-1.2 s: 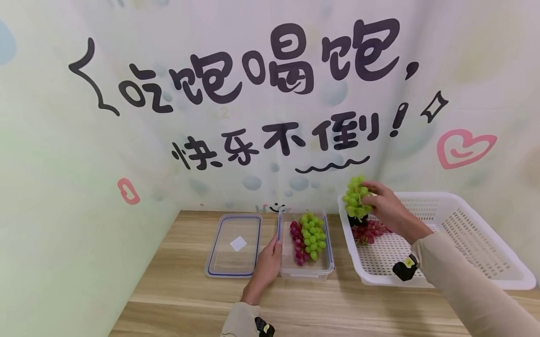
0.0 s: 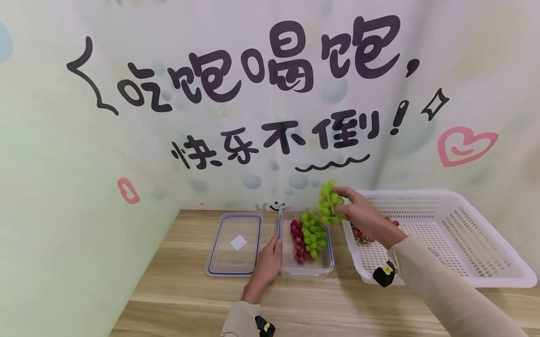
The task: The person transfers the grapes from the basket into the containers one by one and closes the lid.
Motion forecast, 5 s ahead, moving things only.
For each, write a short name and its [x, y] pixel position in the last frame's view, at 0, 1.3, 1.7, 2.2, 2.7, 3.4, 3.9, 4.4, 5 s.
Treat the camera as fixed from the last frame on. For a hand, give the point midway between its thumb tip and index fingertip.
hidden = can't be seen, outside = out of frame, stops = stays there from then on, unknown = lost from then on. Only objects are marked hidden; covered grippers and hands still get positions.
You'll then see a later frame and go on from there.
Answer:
green grape bunch: [330, 203] [311, 219] [305, 221] [304, 231] [301, 235] [290, 244] stops
right hand: [331, 199] [311, 215] [305, 218] [302, 227] [299, 232] [301, 231] [311, 222] [320, 214] [339, 205]

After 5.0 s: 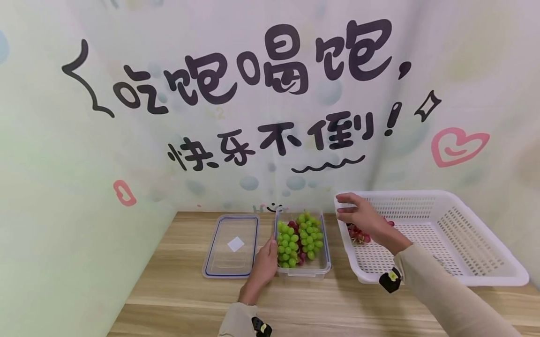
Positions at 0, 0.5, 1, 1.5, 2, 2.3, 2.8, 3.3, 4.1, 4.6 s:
right hand: [335, 205] [354, 200] [375, 199] [379, 211] [374, 213] [371, 214] [367, 218] [362, 223] [367, 226] [371, 222]

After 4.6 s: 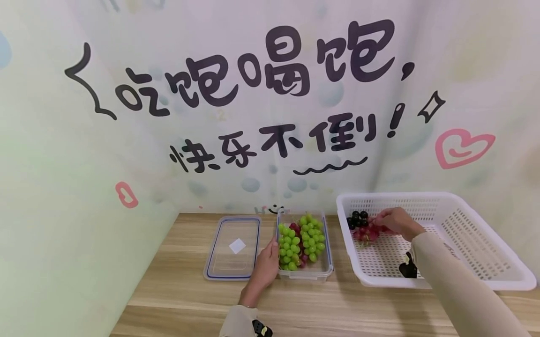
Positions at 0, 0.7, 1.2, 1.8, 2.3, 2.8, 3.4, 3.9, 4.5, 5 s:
red grape bunch: [369, 230] [376, 220] [372, 214] [366, 208] [363, 204] [356, 200] [341, 206] [330, 214] [318, 225] [310, 238]
right hand: [374, 224] [378, 214] [377, 208] [371, 200] [369, 194] [363, 191] [349, 196] [336, 205] [325, 215] [316, 228]

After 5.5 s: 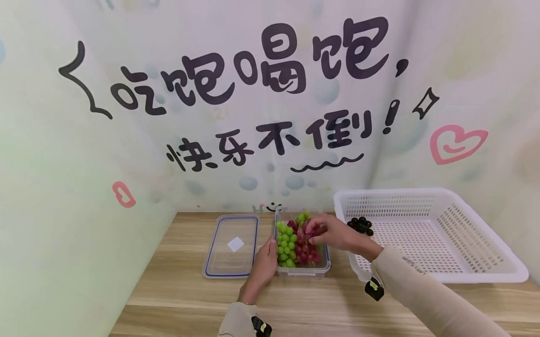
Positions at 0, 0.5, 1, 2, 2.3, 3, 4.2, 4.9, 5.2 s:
right hand: [307, 238] [307, 243] [312, 237] [333, 207] [346, 195] [370, 207] [354, 217] stops

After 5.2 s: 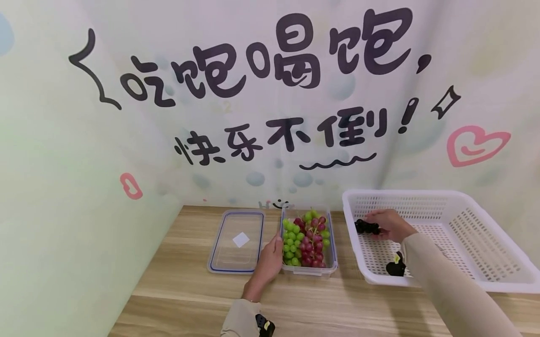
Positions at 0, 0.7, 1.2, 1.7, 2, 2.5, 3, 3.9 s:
black grape bunch: [367, 227] [368, 215] [366, 211] [362, 204] [357, 199] [337, 195] [320, 200] [297, 213]
right hand: [362, 221] [365, 208] [364, 201] [361, 195] [357, 190] [338, 187] [320, 190] [294, 201]

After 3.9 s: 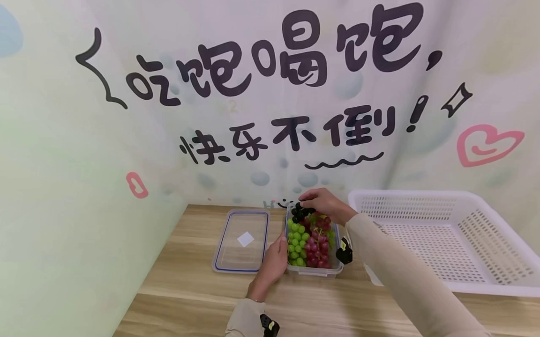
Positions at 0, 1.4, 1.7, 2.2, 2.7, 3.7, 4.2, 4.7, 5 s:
clear lid with blue rim: [243, 242] [243, 242] [243, 242] [243, 242] [243, 242] [243, 247] [240, 243] [243, 231] [253, 224]
left hand: [284, 232] [278, 234] [260, 229] [215, 223] [211, 227] [220, 245] [216, 238] [218, 224] [228, 216]
right hand: [299, 201] [303, 203] [297, 203] [271, 214] [270, 228] [266, 235] [263, 233] [262, 222] [274, 217]

